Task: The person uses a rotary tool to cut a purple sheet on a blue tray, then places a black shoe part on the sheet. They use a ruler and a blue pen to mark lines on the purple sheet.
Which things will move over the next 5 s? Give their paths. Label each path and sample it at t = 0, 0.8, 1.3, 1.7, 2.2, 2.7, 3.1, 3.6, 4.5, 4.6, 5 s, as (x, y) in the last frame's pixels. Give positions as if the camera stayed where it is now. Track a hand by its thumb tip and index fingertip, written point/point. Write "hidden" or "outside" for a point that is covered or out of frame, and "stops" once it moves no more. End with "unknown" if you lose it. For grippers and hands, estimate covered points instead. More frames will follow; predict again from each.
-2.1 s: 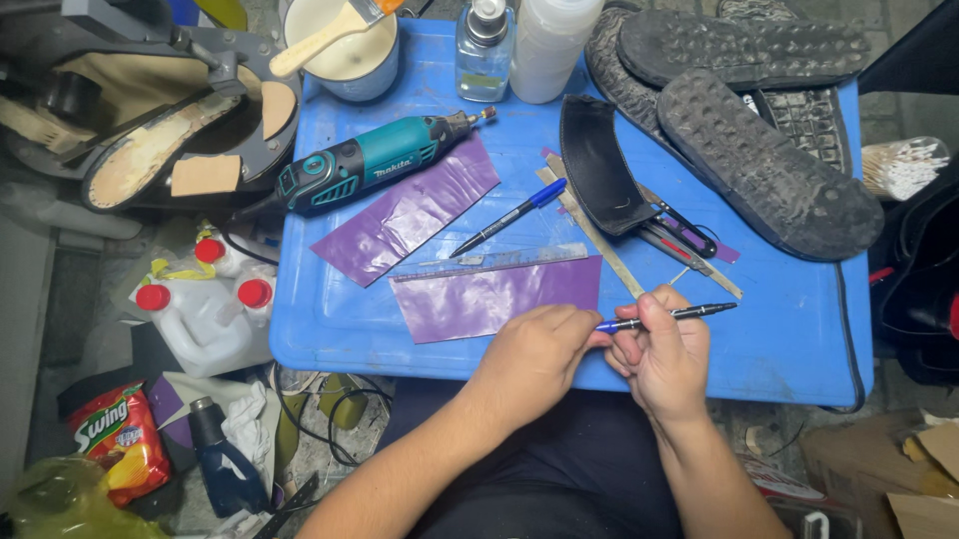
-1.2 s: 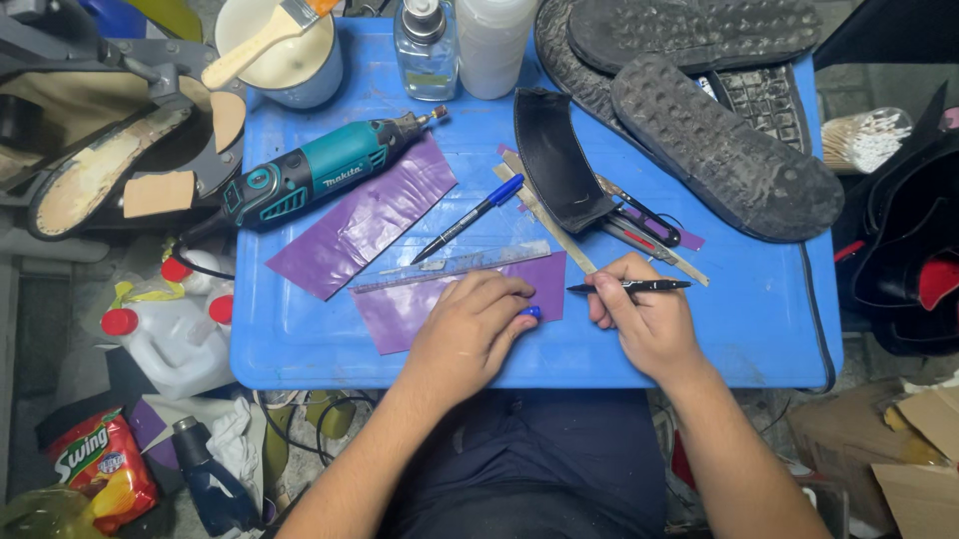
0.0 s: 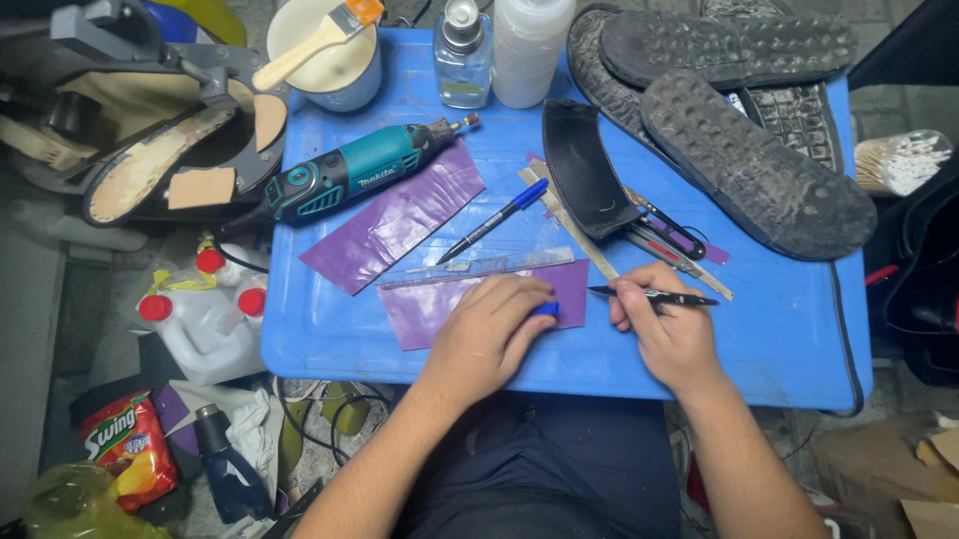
black marker pen: (653, 295) (583, 289) (583, 289) (583, 289) (583, 289) (583, 289) (583, 289) (566, 286) (412, 363) (333, 333) (67, 386)
blue-capped marker pen: (493, 220) (609, 320) (713, 319) (669, 295) (648, 342) (634, 370) (637, 371) (663, 273) (562, 279) (559, 264) (530, 267)
clear plastic ruler: (475, 268) (475, 268) (475, 268) (475, 268) (475, 268) (475, 268) (475, 268) (516, 271) (459, 294) (463, 299) (462, 287)
small blue pen cap: (547, 308) (545, 334) (521, 325) (506, 318) (509, 306) (548, 335) (568, 359) (524, 266) (434, 326) (331, 330) (159, 346)
blue pen cap with clip: (530, 193) (584, 268) (503, 311) (524, 306) (541, 298) (578, 331) (597, 340) (655, 245) (544, 259) (541, 248) (509, 258)
small blue pen cap: hidden hidden (639, 316) (603, 287) (673, 393) (688, 408) (690, 404) hidden hidden hidden hidden
left hand: (547, 318)/(543, 298) (590, 381)/(558, 352) (495, 320)/(500, 315) (505, 319)/(531, 298) (536, 311)/(532, 292) (554, 339)/(563, 322) (584, 358)/(584, 338) (516, 282)/(519, 259) (423, 345)/(424, 317) (335, 348)/(330, 321) (285, 381)/(278, 356)
right hand: (623, 286)/(614, 288) (588, 320)/(576, 297) (674, 304)/(661, 295) (631, 282)/(627, 279) (628, 326)/(657, 375) (598, 359)/(659, 398) (605, 362)/(656, 396) (612, 313)/(622, 289) (539, 324)/(538, 285) (545, 307)/(540, 268) (542, 293)/(534, 264)

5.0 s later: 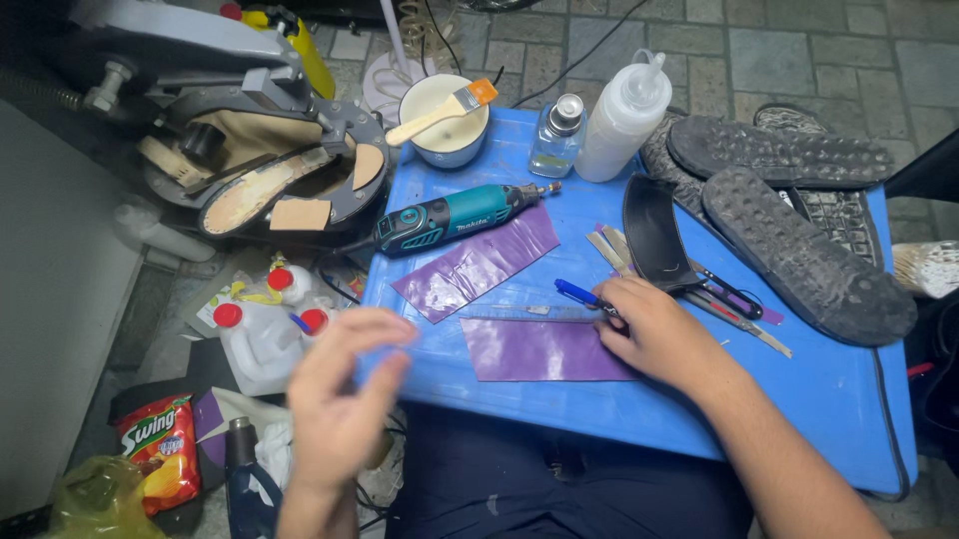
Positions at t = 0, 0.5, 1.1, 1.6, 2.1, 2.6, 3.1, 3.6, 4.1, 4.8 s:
blue-capped marker pen: (593, 302) (708, 312) (627, 311) (663, 299) (653, 309) (687, 288) (665, 297) (665, 299) (645, 306) (674, 288)
clear plastic ruler: (532, 311) (588, 286) (561, 301) (564, 306) (549, 309) (523, 266) (551, 309) (561, 308) (546, 304) (557, 285)
purple sheet piece: (550, 349) (550, 349) (550, 349) (550, 349) (550, 349) (550, 349) (550, 349) (550, 349) (541, 321) (548, 319)
curved black shoe part: (656, 235) (675, 240) (671, 236) (671, 236) (671, 236) (671, 236) (671, 236) (671, 236) (683, 237) (688, 232)
blue pen cap with clip: (575, 292) (701, 298) (610, 302) (650, 285) (640, 301) (679, 272) (652, 286) (650, 289) (630, 300) (664, 278)
right hand: (601, 328)/(597, 300) (665, 315)/(662, 297) (611, 331)/(601, 311) (652, 327)/(633, 298) (634, 338)/(631, 303) (647, 315)/(644, 295) (641, 324)/(640, 297) (641, 325)/(648, 297) (622, 342)/(654, 311) (648, 301)/(651, 280)

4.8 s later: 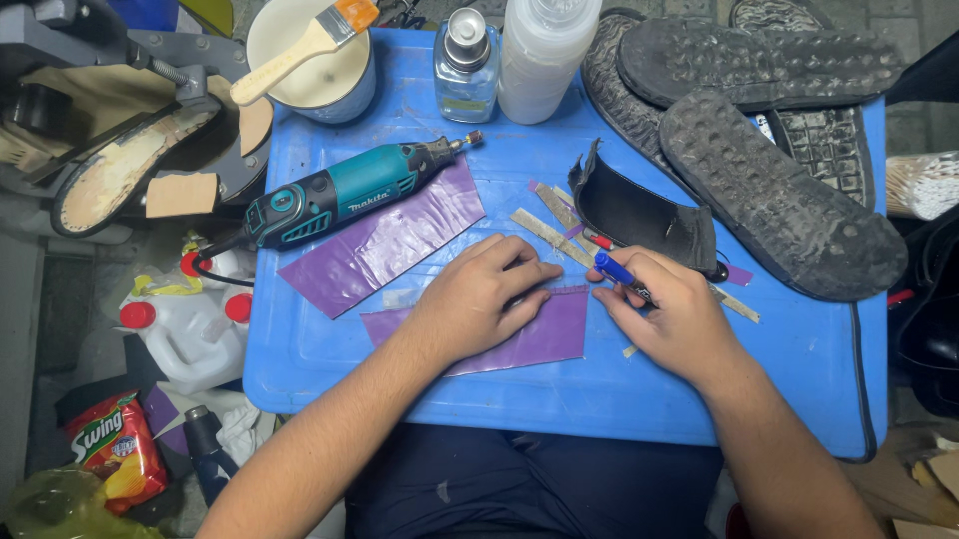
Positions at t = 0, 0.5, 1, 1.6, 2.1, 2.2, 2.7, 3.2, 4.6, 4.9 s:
blue-capped marker pen: (625, 280) (625, 270) (633, 268) (644, 268) (722, 243) (704, 246) (660, 289) (703, 298) (661, 299) (659, 299)
blue pen cap with clip: (613, 268) (617, 261) (623, 255) (634, 249) (785, 218) (768, 223) (726, 302) (765, 314) (707, 305) (706, 305)
small blue pen cap: hidden hidden hidden hidden (631, 281) (615, 277) (576, 274) hidden (520, 288) (519, 289)
left hand: (541, 301)/(554, 274) (543, 298)/(555, 272) (540, 295)/(556, 269) (545, 288)/(560, 265) (544, 288)/(559, 266) (543, 288)/(558, 267) (555, 304)/(561, 256) (514, 272)/(494, 263) (534, 292)/(531, 277) (533, 291)/(531, 279)
right hand: (596, 297)/(597, 273) (601, 289)/(594, 269) (606, 285)/(594, 266) (609, 282)/(598, 262) (693, 254)/(665, 256) (672, 255)/(657, 259) (632, 279)/(617, 276) (674, 283)/(651, 272) (600, 296)/(600, 282) (598, 297)/(599, 283)

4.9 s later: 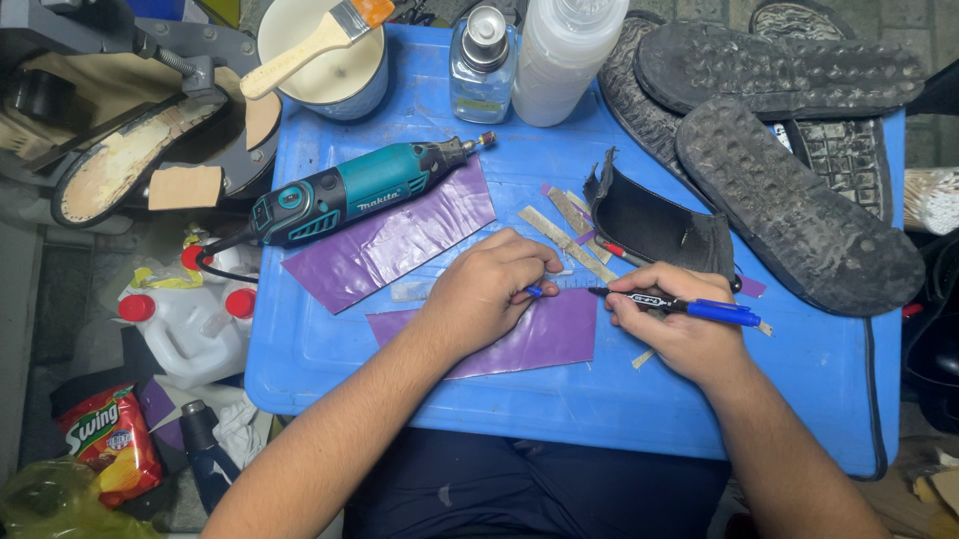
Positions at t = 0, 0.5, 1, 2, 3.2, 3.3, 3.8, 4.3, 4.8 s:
blue-capped marker pen: (676, 305) (675, 305) (677, 305) (692, 393) (679, 394) stops
clear plastic ruler: (491, 283) (493, 283) (492, 284) (478, 358) (480, 365) stops
blue pen cap with clip: (724, 313) (725, 312) (726, 312) (748, 407) (730, 410) (730, 412) (738, 411) (735, 412) (729, 413)
small blue pen cap: (533, 292) (534, 294) (533, 295) (533, 377) (528, 370) (530, 369) (533, 380) (529, 375) (527, 373)
left hand: (548, 294)/(546, 282) (535, 297)/(547, 286) (543, 296)/(545, 285) (541, 377)/(544, 362) (543, 379)/(542, 366) (543, 378)/(543, 365) (544, 382)/(539, 370) stops
right hand: (613, 302)/(614, 287) (615, 301)/(613, 288) (617, 301)/(617, 289) (625, 381)/(620, 365) (613, 384)/(615, 368) (613, 384)/(615, 369) (619, 383)/(618, 366) (614, 384)/(616, 367) (610, 385)/(615, 368)

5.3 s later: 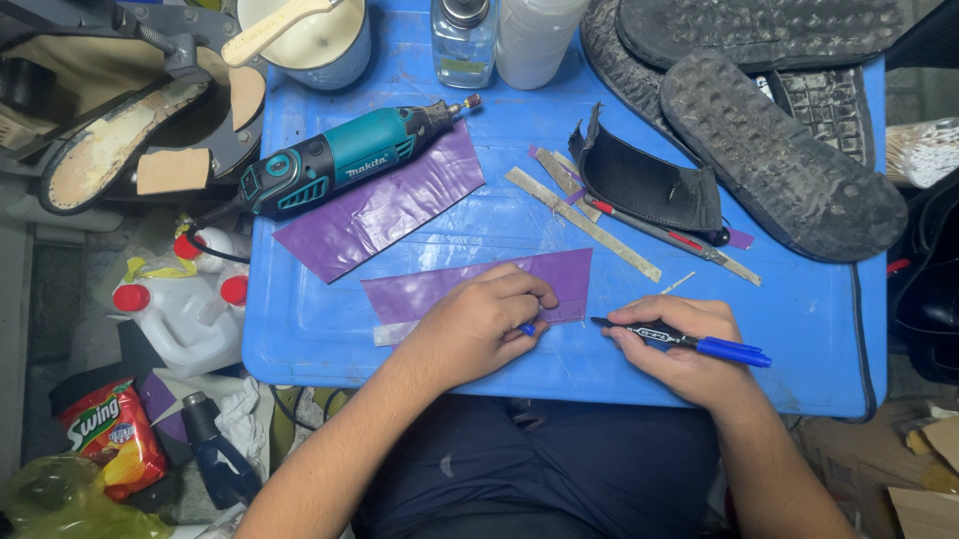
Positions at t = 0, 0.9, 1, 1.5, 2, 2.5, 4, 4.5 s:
blue-capped marker pen: (680, 341) (677, 342) (671, 343) (660, 347) (661, 347) (662, 344) (664, 318) (642, 305)
clear plastic ruler: (479, 322) (481, 324) (481, 324) (480, 323) (480, 323) (480, 321) (571, 305) (554, 296)
blue pen cap with clip: (734, 352) (729, 354) (722, 355) (708, 362) (709, 360) (710, 358) (689, 362) (666, 348)
small blue pen cap: (526, 329) (532, 328) (531, 328) (528, 326) (528, 325) (527, 321) (548, 296) (525, 289)
left hand: (539, 334)/(539, 322) (546, 330)/(545, 317) (547, 330)/(544, 317) (545, 330)/(538, 321) (545, 329)/(538, 320) (546, 327)/(538, 318) (568, 341)/(527, 307) (552, 334)/(505, 300)
right hand: (616, 335)/(616, 319) (612, 337)/(614, 320) (608, 340)/(610, 320) (599, 343)/(598, 322) (601, 345)/(599, 323) (602, 344)/(599, 322) (610, 303)/(613, 274) (588, 297)/(594, 264)

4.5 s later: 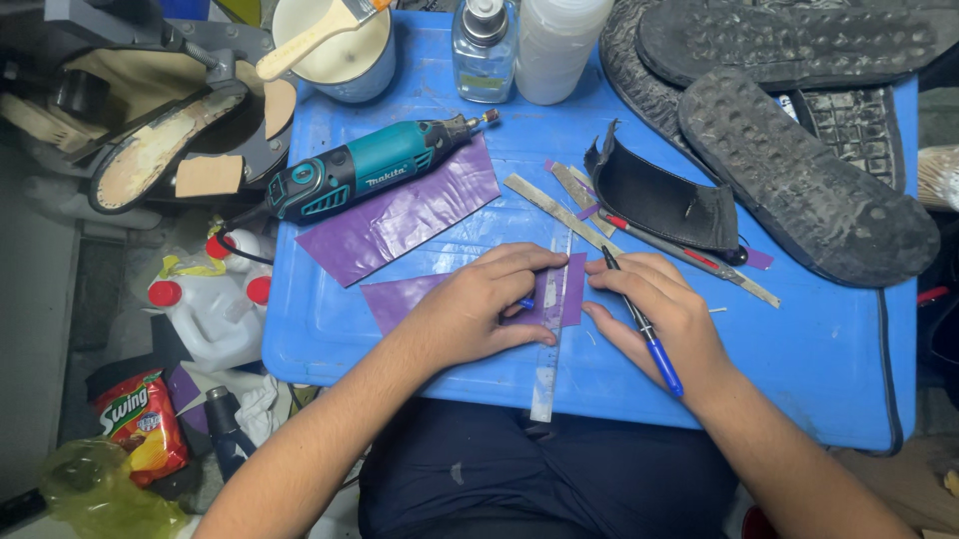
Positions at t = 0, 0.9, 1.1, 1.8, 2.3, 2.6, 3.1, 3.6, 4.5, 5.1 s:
blue-capped marker pen: (643, 323) (674, 319) (685, 296) (647, 297) (639, 296) (637, 300) (641, 275) (632, 273) (626, 307) (624, 302)
blue pen cap with clip: (665, 368) (712, 356) (733, 328) (689, 316) (676, 315) (676, 318) (683, 279) (665, 278) (656, 304) (656, 292)
left hand: (551, 348)/(505, 312) (552, 347)/(504, 314) (552, 347)/(505, 314) (549, 346)/(502, 314) (549, 347)/(501, 315) (548, 347)/(501, 317) (546, 348)/(502, 318) (546, 348)/(503, 319) (547, 352)/(514, 321) (549, 351)/(530, 315)
right hand: (589, 313)/(595, 280) (627, 296)/(606, 265) (633, 275)/(625, 246) (597, 282)/(595, 261) (588, 280)/(590, 258) (587, 287)/(588, 267) (588, 278)/(587, 263) (582, 274)/(584, 257) (576, 305)/(578, 297) (576, 320)/(575, 312)

